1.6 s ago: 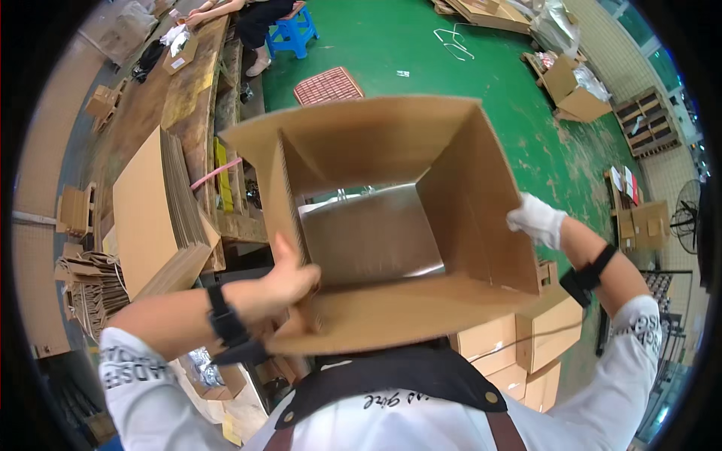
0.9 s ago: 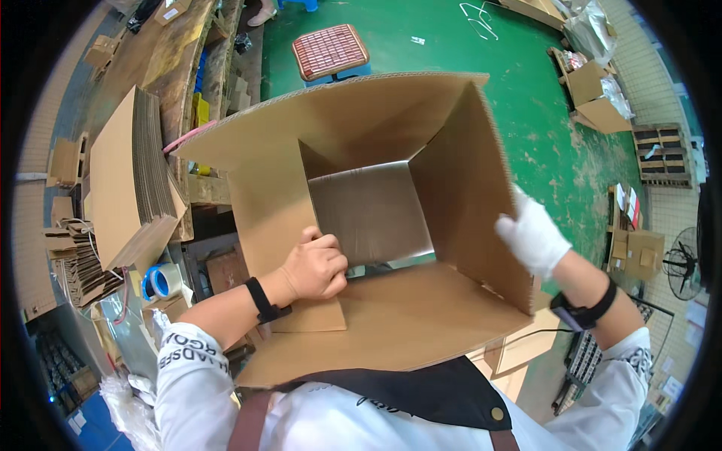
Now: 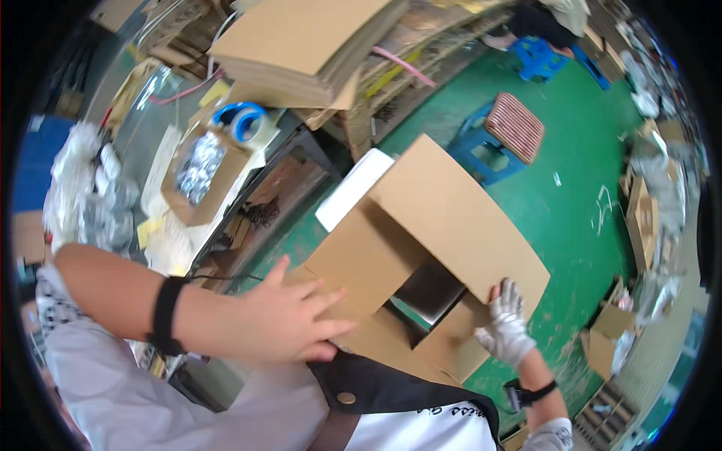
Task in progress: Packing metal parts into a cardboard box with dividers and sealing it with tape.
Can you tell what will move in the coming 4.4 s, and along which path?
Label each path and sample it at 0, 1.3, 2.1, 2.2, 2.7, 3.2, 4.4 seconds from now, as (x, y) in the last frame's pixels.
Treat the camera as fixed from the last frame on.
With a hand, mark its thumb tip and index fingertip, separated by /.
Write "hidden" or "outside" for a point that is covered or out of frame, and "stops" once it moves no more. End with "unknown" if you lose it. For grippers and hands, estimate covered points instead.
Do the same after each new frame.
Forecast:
cardboard box: (420, 271) (385, 223) (419, 251) (419, 251) (415, 255) (424, 254) (414, 246)
blue tape dispenser: (243, 123) (213, 128) (558, 325) (551, 323) (542, 284) (456, 292) (371, 216)
left hand: (332, 349)/(351, 312) (402, 210)/(404, 190) (372, 183)/(376, 162) (371, 182)/(376, 162) (371, 192)/(354, 165) (373, 199)/(359, 167) (352, 182)/(353, 179)
right hand: (482, 328)/(498, 286) (254, 122)/(263, 103) (549, 325)/(568, 329) (543, 320)/(560, 325) (526, 294)/(540, 293) (462, 308)/(474, 289) (396, 238)/(407, 209)

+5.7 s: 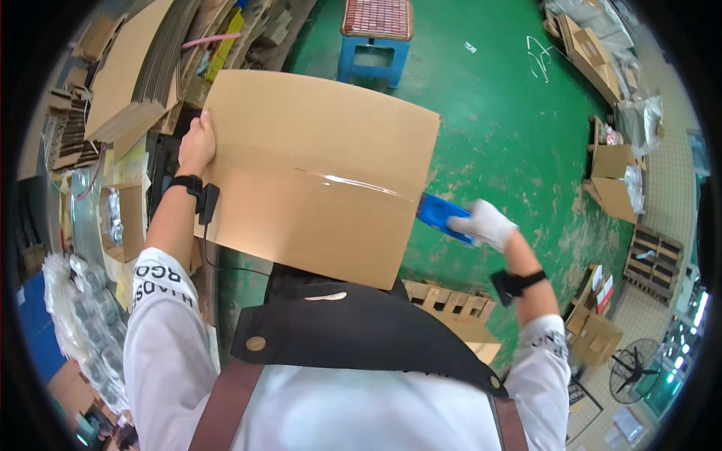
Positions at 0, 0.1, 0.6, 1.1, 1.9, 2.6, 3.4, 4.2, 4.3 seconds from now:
cardboard box: (316, 175) (311, 174) (322, 162) (311, 176) (329, 169) stops
blue tape dispenser: (444, 216) (433, 212) (441, 192) (443, 222) (101, 275) (112, 278) (122, 281) stops
flat cardboard sheet: (126, 65) (126, 65) (126, 65) (126, 65) (126, 65) (123, 66) (369, 224) (210, 247) (210, 247)
cardboard divider grid: hidden hidden hidden hidden hidden hidden (54, 136) (159, 32) (172, 19)
left hand: (206, 113)/(202, 125) (204, 114)/(200, 126) (190, 122)/(207, 137) (165, 187)/(190, 169) (125, 270)/(132, 274) unknown
right hand: (455, 225)/(466, 232) (436, 216)/(449, 225) (431, 188)/(439, 196) (441, 230)/(447, 229) (124, 229)/(131, 215) (154, 87)/(167, 78) (511, 192)/(517, 193) (174, 186)/(181, 60) (181, 184)/(192, 64)

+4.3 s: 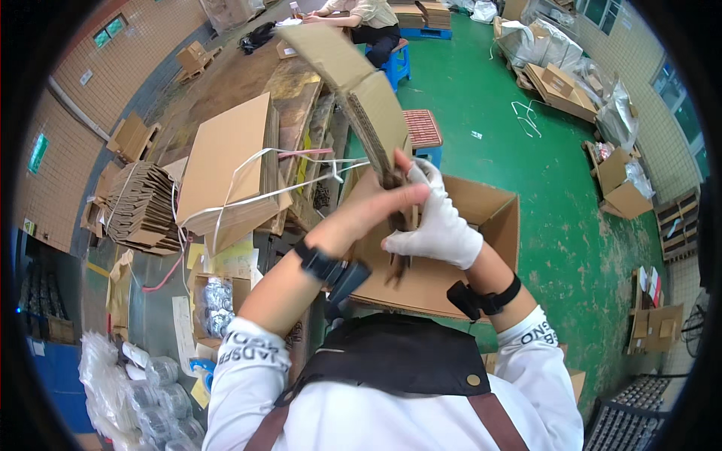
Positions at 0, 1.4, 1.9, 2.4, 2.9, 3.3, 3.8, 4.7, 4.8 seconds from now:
cardboard box: (438, 246) (419, 251) (400, 240) stops
cardboard divider grid: (372, 118) (412, 263) (396, 254) stops
bubble-wrapped metal part: hidden hidden hidden (156, 425) (156, 425) (153, 416) (172, 357) (345, 221) (345, 221)
bubble-wrapped metal part: hidden hidden hidden outside outside outside (201, 445) (340, 260) (342, 249)
left hand: (418, 199)/(414, 166) (358, 316)/(362, 303) (346, 316)/(350, 314) (302, 337)/(289, 320) outside outside (220, 447)/(216, 439) (346, 278)/(345, 268) (350, 264)/(349, 258)
right hand: (393, 241)/(408, 155) (403, 274)/(398, 234) (368, 292)/(351, 260) (426, 248)/(413, 249) (264, 374)/(266, 369) (155, 424)/(153, 416) (161, 337)/(163, 328) (348, 217)/(352, 209) (379, 203)/(380, 199)

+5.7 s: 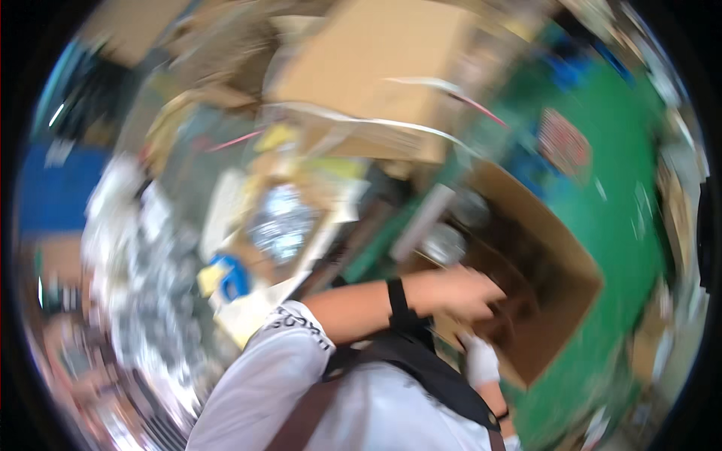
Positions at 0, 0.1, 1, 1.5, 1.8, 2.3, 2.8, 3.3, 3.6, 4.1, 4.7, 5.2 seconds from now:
bubble-wrapped metal part: hidden hidden (116, 316) (142, 284) (499, 224) (517, 245) (507, 240) stops
bubble-wrapped metal part: hidden hidden (163, 351) (159, 351) (166, 347) (458, 281) (426, 271) hidden hidden hidden (426, 276) (426, 276)
bubble-wrapped metal part: (139, 252) (139, 252) (139, 252) (139, 252) (139, 252) (139, 252) (139, 252) (139, 252) (139, 252) (153, 225) (508, 259) (488, 266)
bubble-wrapped metal part: hidden hidden hidden hidden hidden hidden hidden (166, 333) (186, 333) (188, 323) (206, 283) (470, 311)
left hand: (475, 309)/(483, 295) (440, 312)/(455, 287) (186, 351)/(177, 347) (184, 351)/(170, 349) (169, 345)/(162, 336) (437, 312)/(445, 293) (417, 302)/(423, 292) (197, 319)/(180, 314) (203, 340)/(193, 332) (207, 330)/(197, 323) (205, 313)/(193, 280) (457, 322)/(471, 311)
right hand: (464, 350)/(461, 336) (465, 336)/(467, 321) (128, 319)/(123, 306) (140, 284)/(138, 254) (511, 240)/(515, 226) (501, 245)/(512, 240) (511, 373)/(519, 350) (283, 327)/(278, 311) (144, 274)/(144, 265) (145, 229)/(145, 215) (509, 253)/(517, 242) (483, 260)/(487, 259)

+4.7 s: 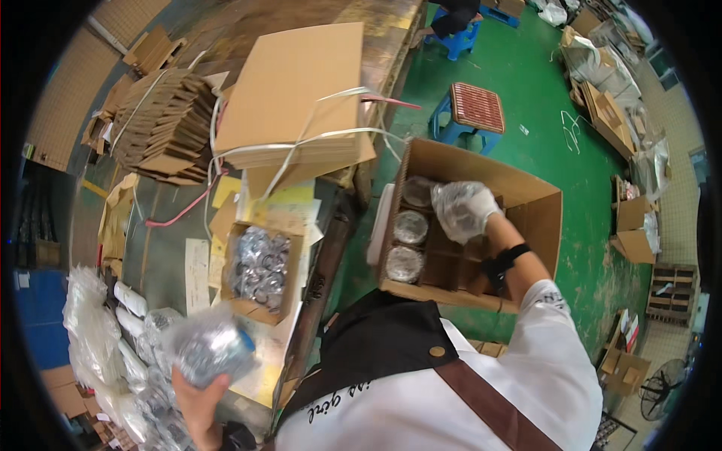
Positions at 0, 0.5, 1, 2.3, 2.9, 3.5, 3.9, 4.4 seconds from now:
bubble-wrapped metal part: (460, 210) (445, 228) stops
bubble-wrapped metal part: (211, 347) (453, 264) (441, 268) stops
bubble-wrapped metal part: hidden hidden hidden (189, 367) (494, 199) (484, 207) stops
bubble-wrapped metal part: hidden hidden hidden (240, 426) (246, 357) (481, 243) stops
left hand: (223, 376)/(196, 351) (447, 279)/(454, 264) (435, 288)/(436, 281) (264, 426)/(246, 425) (257, 373)/(234, 359) (481, 257)/(483, 252) (444, 244)/(442, 227) (207, 396)/(187, 394)
right hand: (457, 203)/(460, 192) (440, 224)/(443, 222) (542, 268)/(535, 253) (199, 368)/(192, 350) (488, 206)/(496, 195) (594, 258)/(593, 244) (495, 287)/(485, 269) (231, 350)/(226, 342)

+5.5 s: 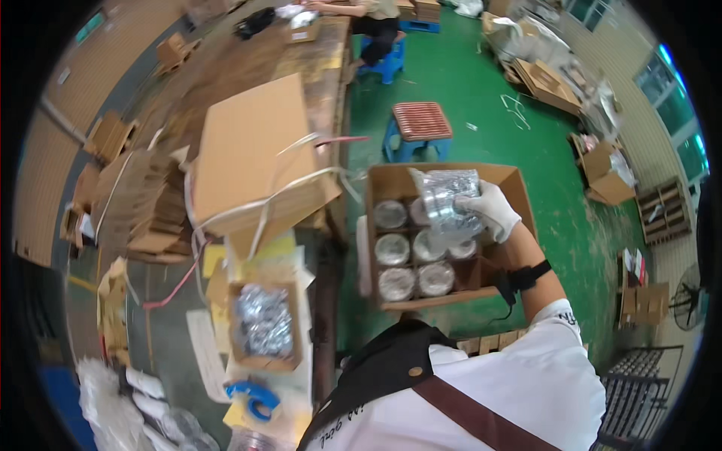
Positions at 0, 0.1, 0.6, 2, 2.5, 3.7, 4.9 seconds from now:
bubble-wrapped metal part: (451, 203) (489, 202) (471, 212) (480, 212) stops
bubble-wrapped metal part: (254, 442) (253, 406) (486, 234) hidden hidden hidden hidden
bubble-wrapped metal part: (179, 427) (179, 427) (179, 427) (179, 427) (179, 427) (433, 201) (484, 242)
bubble-wrapped metal part: (196, 450) (196, 450) (196, 450) (196, 450) (203, 443) (229, 435) (480, 269)
left hand: (255, 449)/outside (252, 416)/(245, 414) (482, 267)/(470, 254) (241, 378)/(222, 383) (219, 449)/(204, 446) (235, 439)/(232, 440) (486, 280)/(468, 275)
right hand: (455, 199)/(454, 188) (484, 198)/(486, 190) (464, 211)/(464, 206) (454, 295)/(439, 291) (204, 413)/(199, 408) (449, 210)/(446, 185) (478, 241)/(476, 235)

